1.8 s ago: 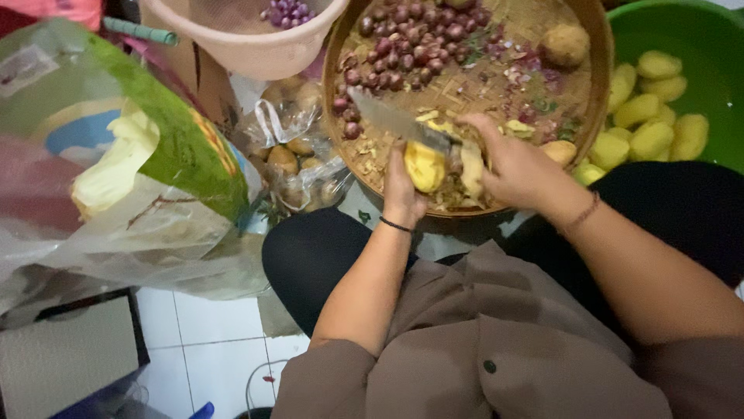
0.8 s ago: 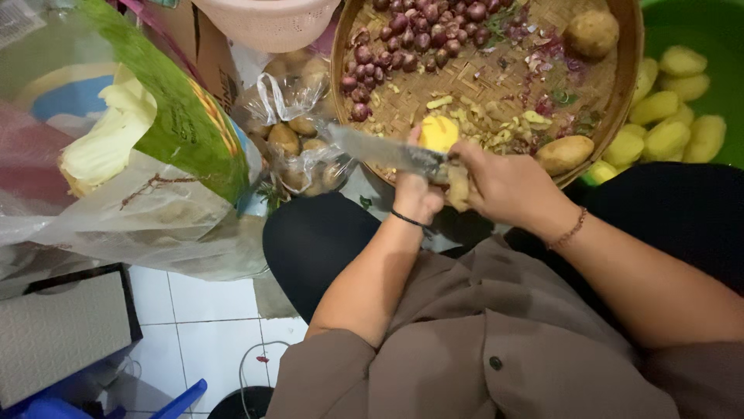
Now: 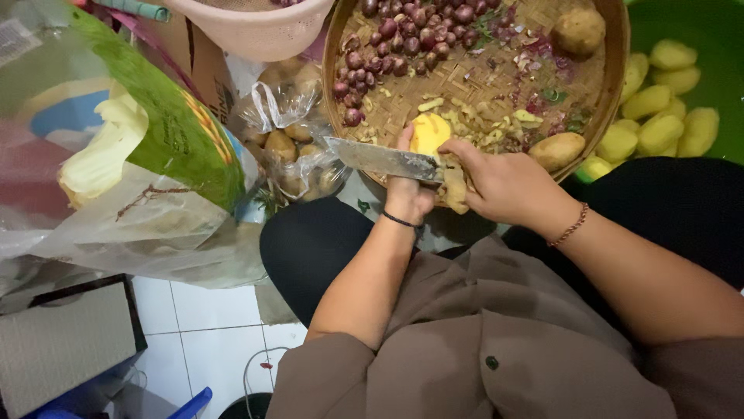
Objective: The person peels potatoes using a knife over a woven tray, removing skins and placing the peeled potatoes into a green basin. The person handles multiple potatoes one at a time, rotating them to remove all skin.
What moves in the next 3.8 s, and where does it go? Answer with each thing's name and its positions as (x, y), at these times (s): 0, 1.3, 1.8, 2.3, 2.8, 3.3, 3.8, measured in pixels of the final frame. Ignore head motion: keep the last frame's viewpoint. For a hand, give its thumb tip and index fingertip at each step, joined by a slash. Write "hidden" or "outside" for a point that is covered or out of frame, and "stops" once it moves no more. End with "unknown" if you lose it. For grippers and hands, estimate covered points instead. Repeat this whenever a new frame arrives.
large steel kitchen knife: (401, 163) (414, 140) (414, 135) (415, 127) (459, 67) (404, 177) (408, 157)
partly peeled yellow potato: (430, 139) (438, 147) (437, 148) (443, 157) (447, 148) (427, 141) (429, 140)
left hand: (408, 127)/(431, 125) (415, 128)/(436, 119) (410, 130)/(432, 112) (422, 138)/(442, 121) (426, 131)/(446, 109) (404, 126)/(419, 110) (416, 135)/(418, 109)
right hand: (463, 189)/(449, 147) (479, 172)/(463, 128) (478, 178)/(462, 130) (475, 159)/(474, 122) (514, 126)/(505, 82) (476, 199)/(448, 153) (481, 191)/(452, 144)

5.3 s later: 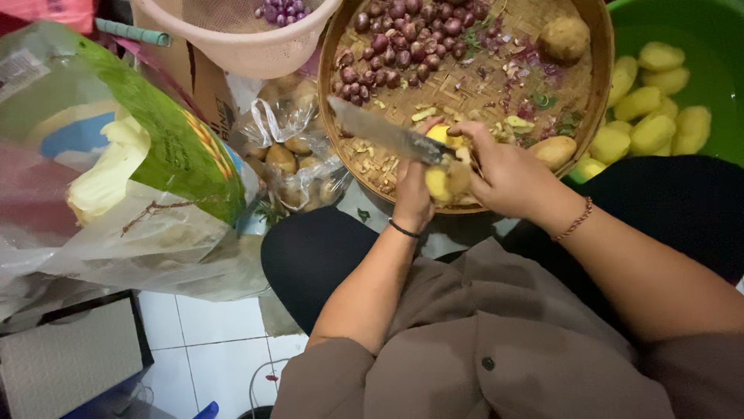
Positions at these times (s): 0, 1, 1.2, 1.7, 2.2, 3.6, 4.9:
large steel kitchen knife: (401, 140) (405, 144) (405, 139) (402, 129) (425, 103) (409, 143) (391, 125)
partly peeled yellow potato: (442, 165) (438, 165) (438, 166) (439, 163) (439, 158) (433, 158) (419, 171)
left hand: (426, 147)/(435, 123) (410, 138)/(438, 124) (418, 144)/(438, 124) (422, 151)/(432, 136) (417, 148)/(426, 122) (423, 159)/(421, 123) (434, 172)/(422, 148)
right hand: (464, 170)/(458, 132) (479, 173)/(458, 126) (471, 171)/(460, 129) (460, 166)/(459, 133) (471, 150)/(468, 113) (464, 182)/(457, 127) (445, 166)/(443, 111)

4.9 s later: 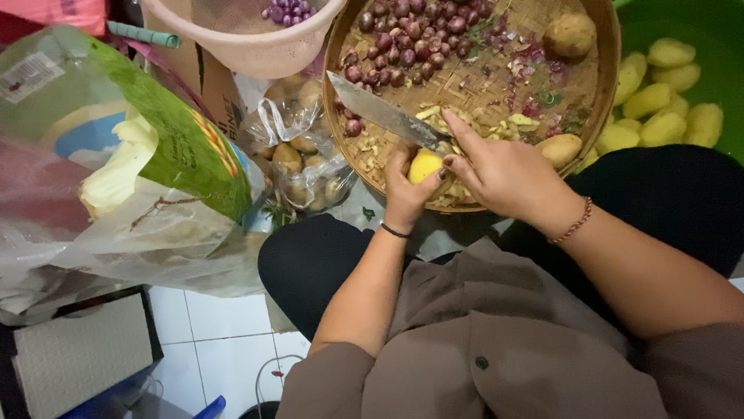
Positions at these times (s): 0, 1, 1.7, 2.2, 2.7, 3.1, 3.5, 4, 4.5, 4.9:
large steel kitchen knife: (399, 122) (395, 159) (454, 78) (418, 126) (394, 183) (392, 177) (403, 173) (433, 149) (378, 174) (375, 164)
partly peeled yellow potato: (427, 169) (422, 170) (427, 164) (401, 151) (411, 147) (420, 148) (422, 148) (419, 145) (410, 145) (413, 143)
left hand: (442, 170)/(430, 146) (435, 182)/(425, 146) (428, 166)/(423, 135) (374, 141)/(396, 130) (383, 135)/(409, 130) (398, 138)/(424, 134) (397, 138)/(421, 133) (397, 136)/(416, 130) (386, 133)/(417, 130) (391, 139)/(417, 132)
right hand: (453, 164)/(452, 109) (453, 188)/(440, 130) (484, 126)/(469, 87) (484, 171)/(478, 109) (446, 205)/(443, 166) (447, 201)/(436, 156) (460, 202)/(455, 157) (507, 187)/(501, 123) (441, 194)/(424, 150) (440, 188)/(423, 150)

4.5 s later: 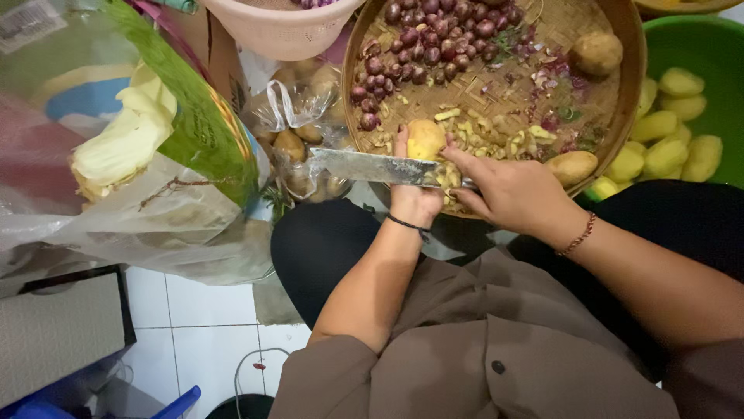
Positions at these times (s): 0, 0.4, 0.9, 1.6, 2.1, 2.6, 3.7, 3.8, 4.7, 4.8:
large steel kitchen knife: (395, 170) (392, 159) (393, 165) (397, 162) (403, 161) (402, 156) (407, 162) (405, 155) (414, 149) (414, 151)
partly peeled yellow potato: (424, 143) (427, 141) (425, 146) (430, 143) (431, 144) (442, 146) (438, 146) (443, 149) (445, 160) (446, 161)
left hand: (400, 129)/(432, 129) (405, 135)/(432, 131) (402, 135)/(430, 132) (411, 135)/(432, 133) (411, 141)/(429, 137) (417, 135)/(440, 132) (421, 134)/(433, 123) (426, 138)/(435, 124) (433, 137)/(450, 122) (430, 137)/(452, 122)
right hand: (457, 195)/(446, 149) (456, 189)/(443, 150) (455, 192)/(442, 149) (462, 195)/(447, 154) (468, 192)/(457, 150) (465, 187)/(464, 153) (469, 191)/(462, 147) (468, 186)/(464, 145) (480, 180)/(477, 137) (485, 182)/(478, 138)

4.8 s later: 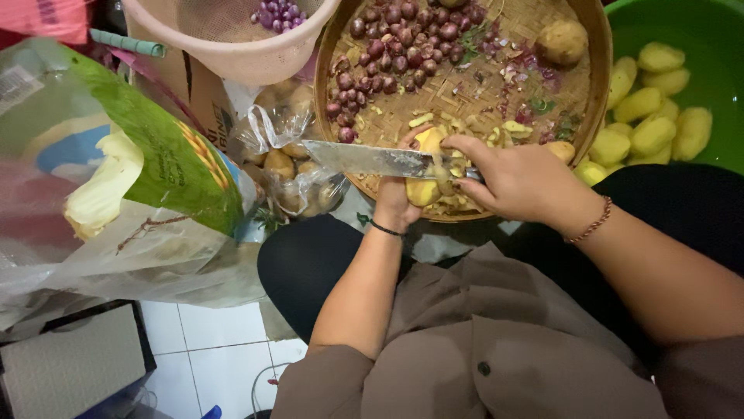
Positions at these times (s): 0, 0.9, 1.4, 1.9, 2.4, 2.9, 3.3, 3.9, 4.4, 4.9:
large steel kitchen knife: (389, 162) (387, 161) (394, 147) (400, 150) (381, 183) (384, 187) (383, 181) (385, 175) stops
partly peeled yellow potato: (425, 166) (430, 171) (436, 188) (405, 149) (404, 149) (411, 152) stops
left hand: (406, 145)/(427, 127) (411, 151)/(431, 136) (440, 171)/(437, 138) (377, 141)/(396, 133) (383, 136)/(404, 129) (392, 138)/(411, 133) (401, 142)/(406, 138) (402, 141)/(403, 134) stops
right hand: (462, 185)/(452, 142) (463, 184)/(450, 121) (470, 175)/(459, 120) (473, 173)/(460, 114) (445, 199)/(426, 155) (447, 202)/(423, 162) (443, 197)/(436, 163) (446, 196)/(436, 155) stops

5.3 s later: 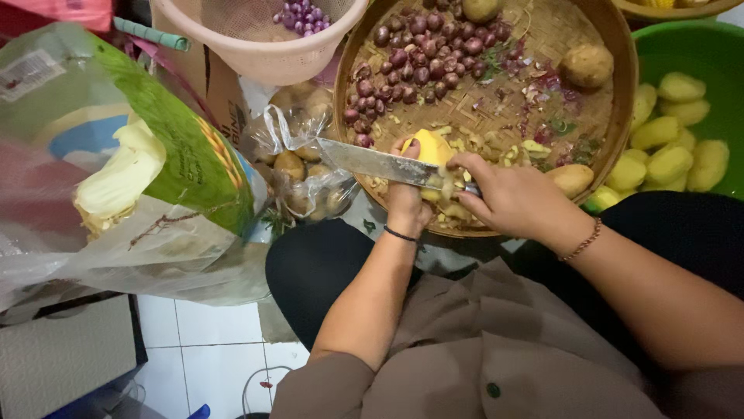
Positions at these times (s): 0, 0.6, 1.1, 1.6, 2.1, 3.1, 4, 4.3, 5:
large steel kitchen knife: (399, 169) (396, 162) (401, 157) (404, 147) (406, 153) (398, 189) (394, 170) (400, 180) (402, 169)
partly peeled yellow potato: (430, 161) (427, 165) (428, 164) (441, 168) (444, 170) (420, 159) (431, 161) (426, 162) (439, 168)
left hand: (412, 146)/(413, 136) (411, 147)/(413, 137) (410, 144)/(414, 131) (426, 152)/(426, 131) (437, 156)/(437, 137) (398, 144)/(420, 141) (412, 154)/(423, 150) (406, 149)/(422, 146) (423, 151)/(428, 141)
right hand: (461, 199)/(458, 160) (459, 195)/(455, 153) (469, 190)/(460, 142) (467, 185)/(468, 141) (473, 187)/(471, 136) (464, 212)/(452, 172) (460, 198)/(452, 157) (464, 206)/(451, 159) (467, 198)/(459, 141)

